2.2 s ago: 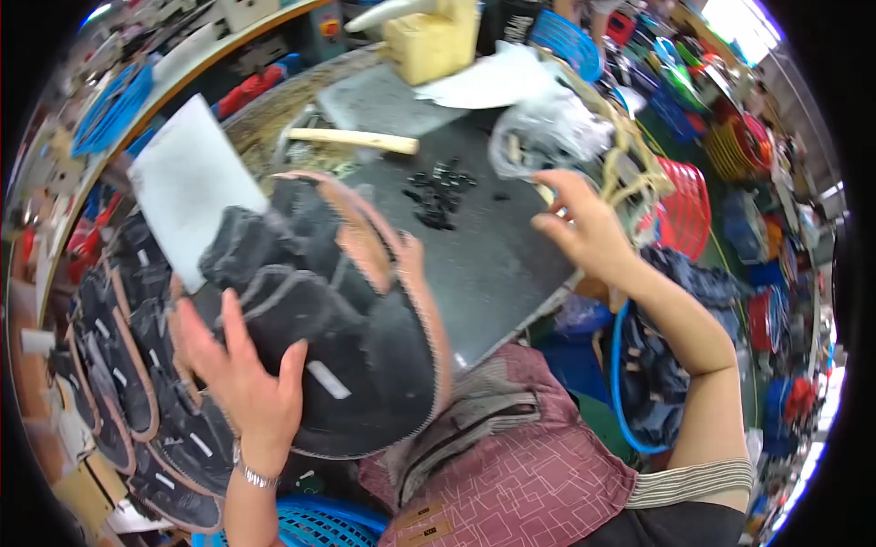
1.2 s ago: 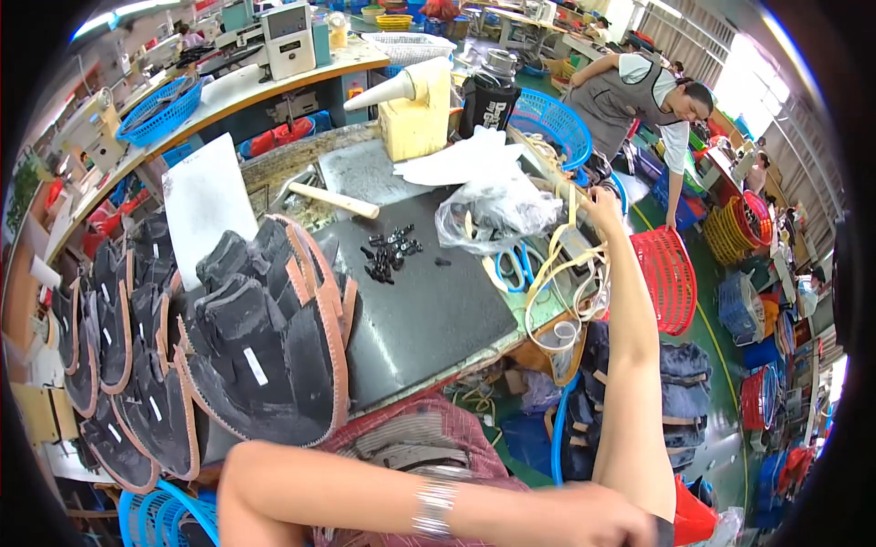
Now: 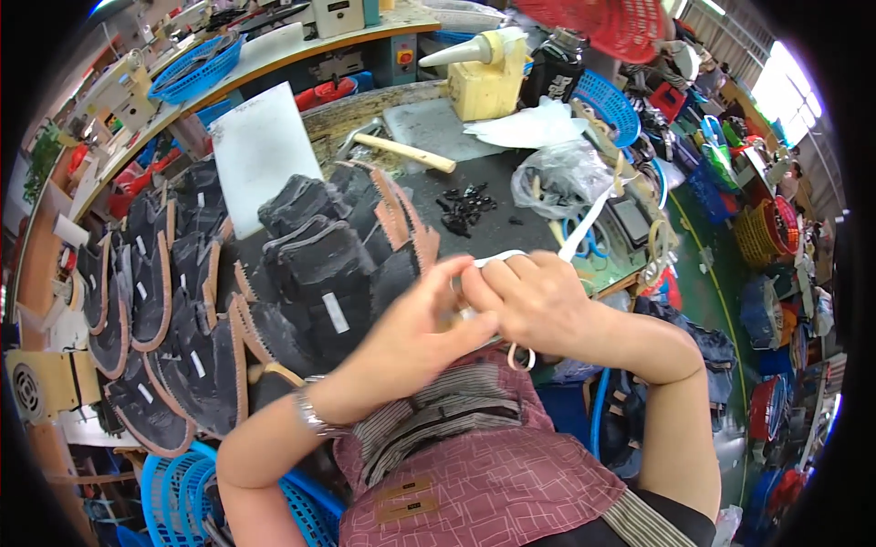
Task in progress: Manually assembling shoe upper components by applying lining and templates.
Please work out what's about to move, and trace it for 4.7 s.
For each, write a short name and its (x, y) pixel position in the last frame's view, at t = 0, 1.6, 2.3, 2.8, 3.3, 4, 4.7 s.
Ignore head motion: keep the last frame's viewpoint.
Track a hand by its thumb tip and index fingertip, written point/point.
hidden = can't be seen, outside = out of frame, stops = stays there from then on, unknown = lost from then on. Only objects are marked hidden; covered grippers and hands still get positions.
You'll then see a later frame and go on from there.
long white tape strip with tan backing: (568, 249) (570, 305) (648, 368) (573, 351) (435, 351) (410, 347) (388, 298)
left hand: (493, 319)/(474, 268) (506, 297)/(493, 269) (585, 391)/(593, 356) (402, 346)/(401, 332) (389, 383)/(391, 387) (379, 383)/(383, 374) (369, 360)/(358, 322)
right hand: (493, 301)/(494, 285) (582, 187)/(562, 201) unknown

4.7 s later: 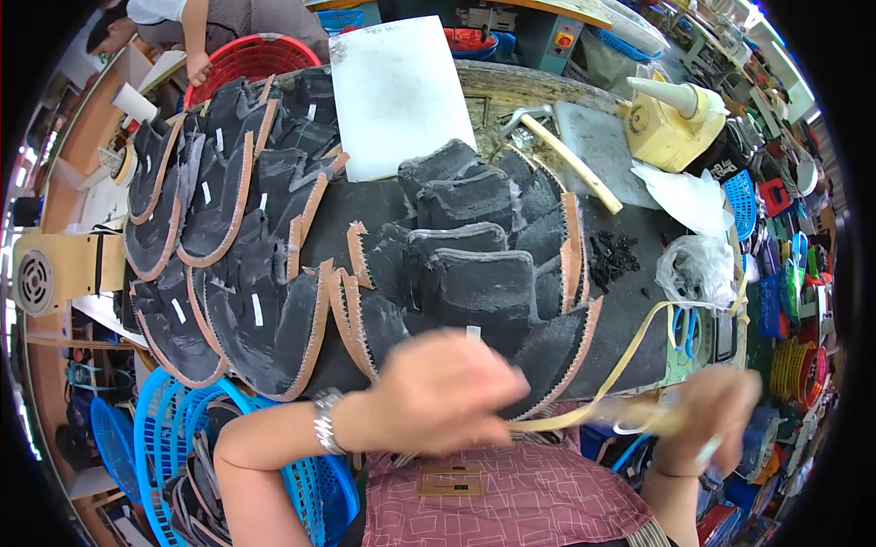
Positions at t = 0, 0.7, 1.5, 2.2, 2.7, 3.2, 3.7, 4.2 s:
long white tape strip with tan backing: (595, 410) (602, 347) (622, 337) (586, 298) (609, 263) (744, 295) (577, 309) (508, 275)
black shoe upper with tan edging: (475, 321) (481, 349) (483, 348) (484, 344) (498, 354) (484, 359) stops
black shoe upper with tan edging: (463, 241) (463, 241) (463, 241) (463, 241) (463, 241) (463, 241) (455, 289) (466, 291)
left hand: (506, 419)/(518, 383) (457, 299)/(469, 262) (462, 285)/(466, 259) (495, 282)/(494, 260) (531, 285)/(524, 275) (453, 289)/(454, 234) (437, 270)/(447, 243) (436, 265)/(440, 251)
right hand: (724, 462)/(706, 450) (478, 292)/(469, 285) (484, 292)/(486, 280) (610, 318)/(618, 298) (548, 307)/(563, 290) (817, 300)/(811, 302) (455, 263)/(454, 259) (520, 284)/(519, 273)

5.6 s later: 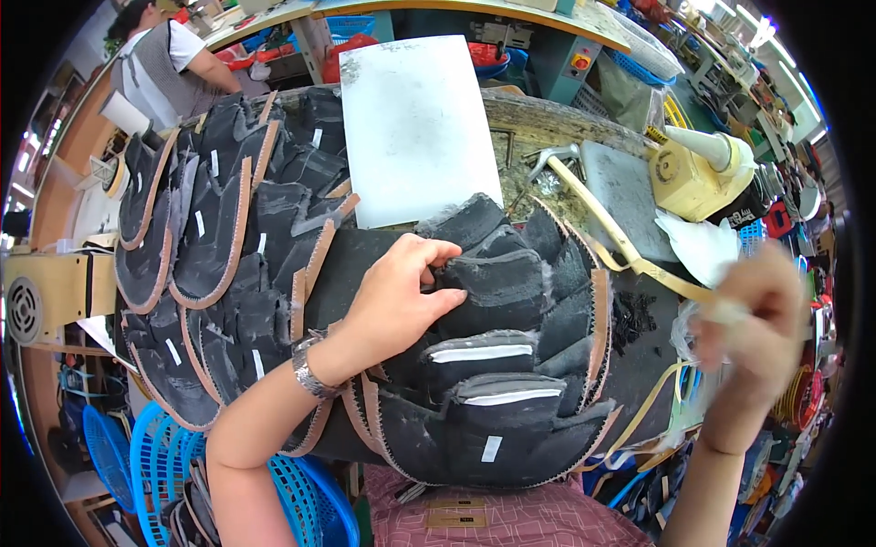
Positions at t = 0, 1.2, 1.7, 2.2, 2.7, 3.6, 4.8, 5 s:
long white tape strip with tan backing: (691, 291) (602, 276) (627, 404) (726, 361) (768, 344) (648, 360) (565, 378) (573, 375)
black shoe upper with tan edging: (494, 438) (494, 438) (494, 438) (499, 461) (249, 337) (237, 335) stops
black shoe upper with tan edging: (479, 364) (479, 364) (479, 364) (541, 398) (257, 241) (246, 238) stops
black shoe upper with tan edging: (490, 290) (508, 308) (521, 319) (559, 364) (286, 220) (285, 209) stops
black fur-lined shoe upper with tan edging: hidden hidden hidden (511, 321) (511, 321) (478, 415) (479, 426) (480, 428)
black fur-lined shoe upper with tan edging: hidden hidden hidden (484, 267) (484, 267) (497, 320) (506, 320) (506, 320)
left hand: (457, 296)/(456, 249) (497, 277)/(496, 252) (534, 275)/(536, 256) (500, 444)/(532, 387) (293, 286)/(234, 200) (460, 378)/(464, 311) (499, 370)/(500, 347) (518, 370)/(517, 351)
right hand: (711, 310)/(707, 294) (619, 292)/(617, 269) (560, 292)/(571, 272) (780, 293)/(768, 281) (825, 357)/(821, 345) (628, 391)/(617, 376) (581, 387)/(587, 375) (586, 383)/(597, 366)

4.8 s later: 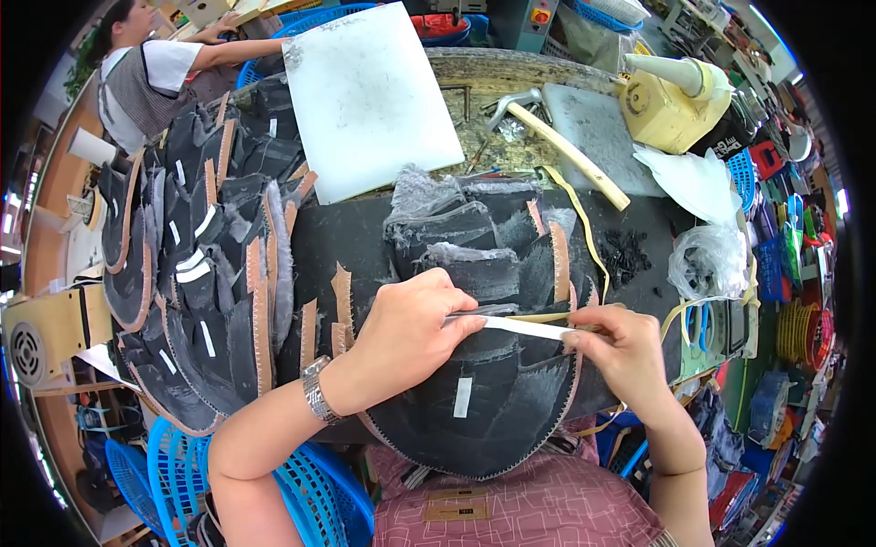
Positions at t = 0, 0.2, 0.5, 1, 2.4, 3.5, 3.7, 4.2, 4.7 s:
long white tape strip with tan backing: (550, 327) (559, 322) (601, 299) (638, 306) (568, 272) (631, 239) (547, 221) (583, 277) (581, 273)
black fur-lined shoe upper with tan edging: (465, 390) (467, 392) (470, 395) (457, 388) (457, 388) (205, 365) (204, 328) stops
black fur-lined shoe upper with tan edging: (472, 278) (472, 278) (472, 278) (462, 281) (487, 288) (154, 256) (188, 235) stops
black fur-lined shoe upper with tan edging: (445, 230) (445, 230) (445, 230) (445, 230) (445, 230) (445, 230) (445, 230) (458, 376) (456, 373)
left hand: (476, 326)/(474, 302) (496, 323)/(492, 304) (501, 328)/(496, 314) (430, 286)/(420, 251) (482, 267)/(480, 252) (158, 324)/(103, 238) (344, 275)/(314, 206) (442, 333)/(431, 292) (420, 309)/(438, 293)
right hand: (571, 335)/(575, 321) (575, 330)/(586, 310) (524, 342)/(538, 331) (642, 308)/(635, 298) (586, 282)/(593, 260) (661, 240)/(655, 241) (554, 245)/(547, 237) (496, 369)/(489, 358) (463, 307)/(460, 302)

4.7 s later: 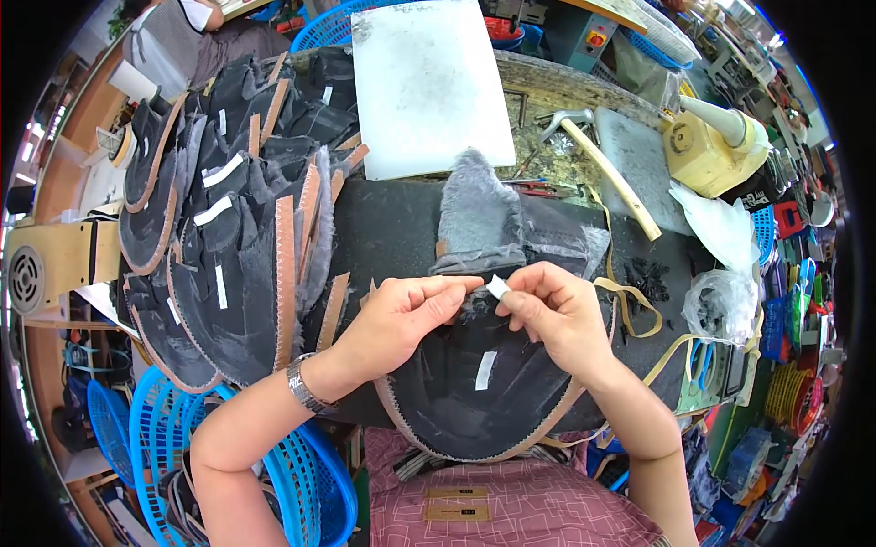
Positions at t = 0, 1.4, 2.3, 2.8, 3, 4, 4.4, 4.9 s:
long white tape strip with tan backing: (616, 290) (602, 285) (612, 283) (596, 295) (598, 291) (755, 354) (584, 303) (610, 287)
black fur-lined shoe upper with tan edging: (483, 366) (485, 373) (484, 374) (487, 373) (486, 377) (234, 354) (222, 252) (222, 252)
black fur-lined shoe upper with tan edging: (482, 263) (482, 263) (482, 263) (482, 263) (482, 263) (482, 263) (501, 359) (490, 394)
left hand: (460, 298)/(475, 286) (472, 311)/(480, 311) (471, 308)/(467, 294) (506, 313)/(500, 292) (519, 308)/(515, 285) (152, 295)/(130, 246) (484, 335)/(481, 294) (473, 346)/(482, 306)
right hand: (502, 303)/(498, 298) (486, 307)/(493, 293) (503, 325)/(506, 315) (574, 331)/(580, 313) (595, 325)/(601, 304) (796, 368)/(801, 359) (550, 239)/(542, 240) (496, 349)/(487, 341)

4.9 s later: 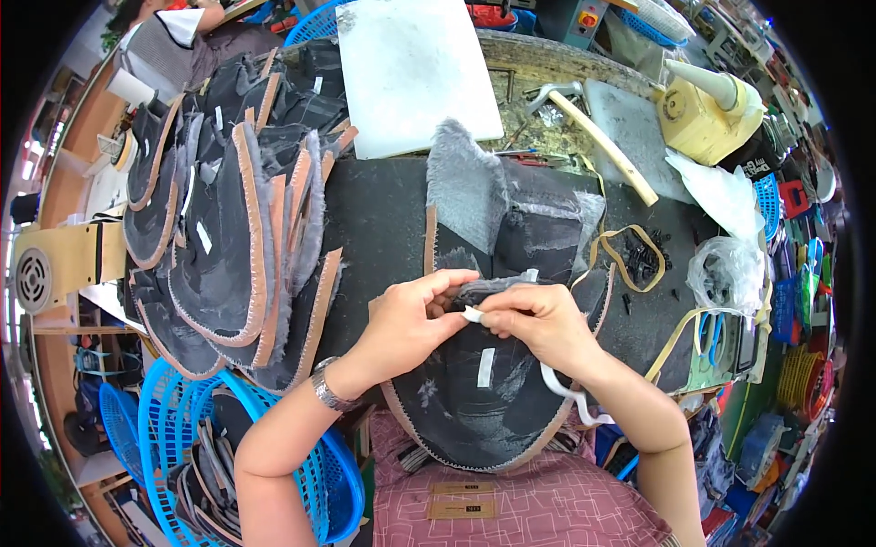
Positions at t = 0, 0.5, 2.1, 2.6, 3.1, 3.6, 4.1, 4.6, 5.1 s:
long white tape strip with tan backing: (602, 249) (597, 244) (749, 292) (628, 242) (583, 208) (598, 218) (646, 251) (780, 342) (713, 274)
black fur-lined shoe upper with tan edging: (485, 366) (481, 364) (479, 346) (479, 346) (479, 346) (479, 346) (479, 346) (476, 340) (469, 339)
black fur-lined shoe upper with tan edging: (520, 226) (520, 226) (551, 254) (511, 231) (531, 232) (540, 245) (546, 247) (511, 229) (509, 227)
left hand: (465, 316)/(472, 276) (460, 296)/(460, 277) (516, 239)/(516, 215) (497, 207)/(505, 181) (517, 186)/(512, 175) (557, 212)/(549, 188) (551, 206)/(555, 189) (496, 205)/(493, 138) (480, 207)/(449, 146)
right hand: (487, 318)/(478, 311) (505, 327)/(503, 314) (799, 304)/(792, 294) (518, 202)/(509, 199) (578, 221)/(580, 216) (596, 233)/(610, 219) (567, 213)/(575, 208) unknown

